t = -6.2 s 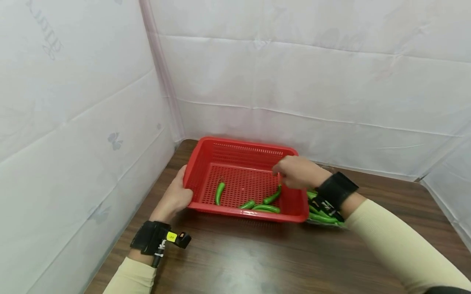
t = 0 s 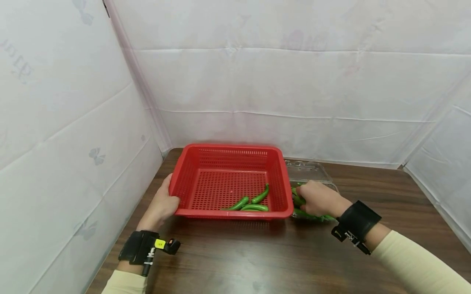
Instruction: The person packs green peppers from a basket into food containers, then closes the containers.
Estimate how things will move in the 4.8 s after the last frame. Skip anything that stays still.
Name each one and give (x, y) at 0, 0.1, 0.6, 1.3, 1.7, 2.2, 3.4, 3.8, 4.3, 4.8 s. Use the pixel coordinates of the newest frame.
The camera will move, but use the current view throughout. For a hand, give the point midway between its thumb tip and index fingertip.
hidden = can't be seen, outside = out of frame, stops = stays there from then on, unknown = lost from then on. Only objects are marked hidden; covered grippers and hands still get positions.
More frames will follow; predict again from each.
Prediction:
right hand: (297, 206) (292, 205) (297, 209) (292, 204) (289, 199) stops

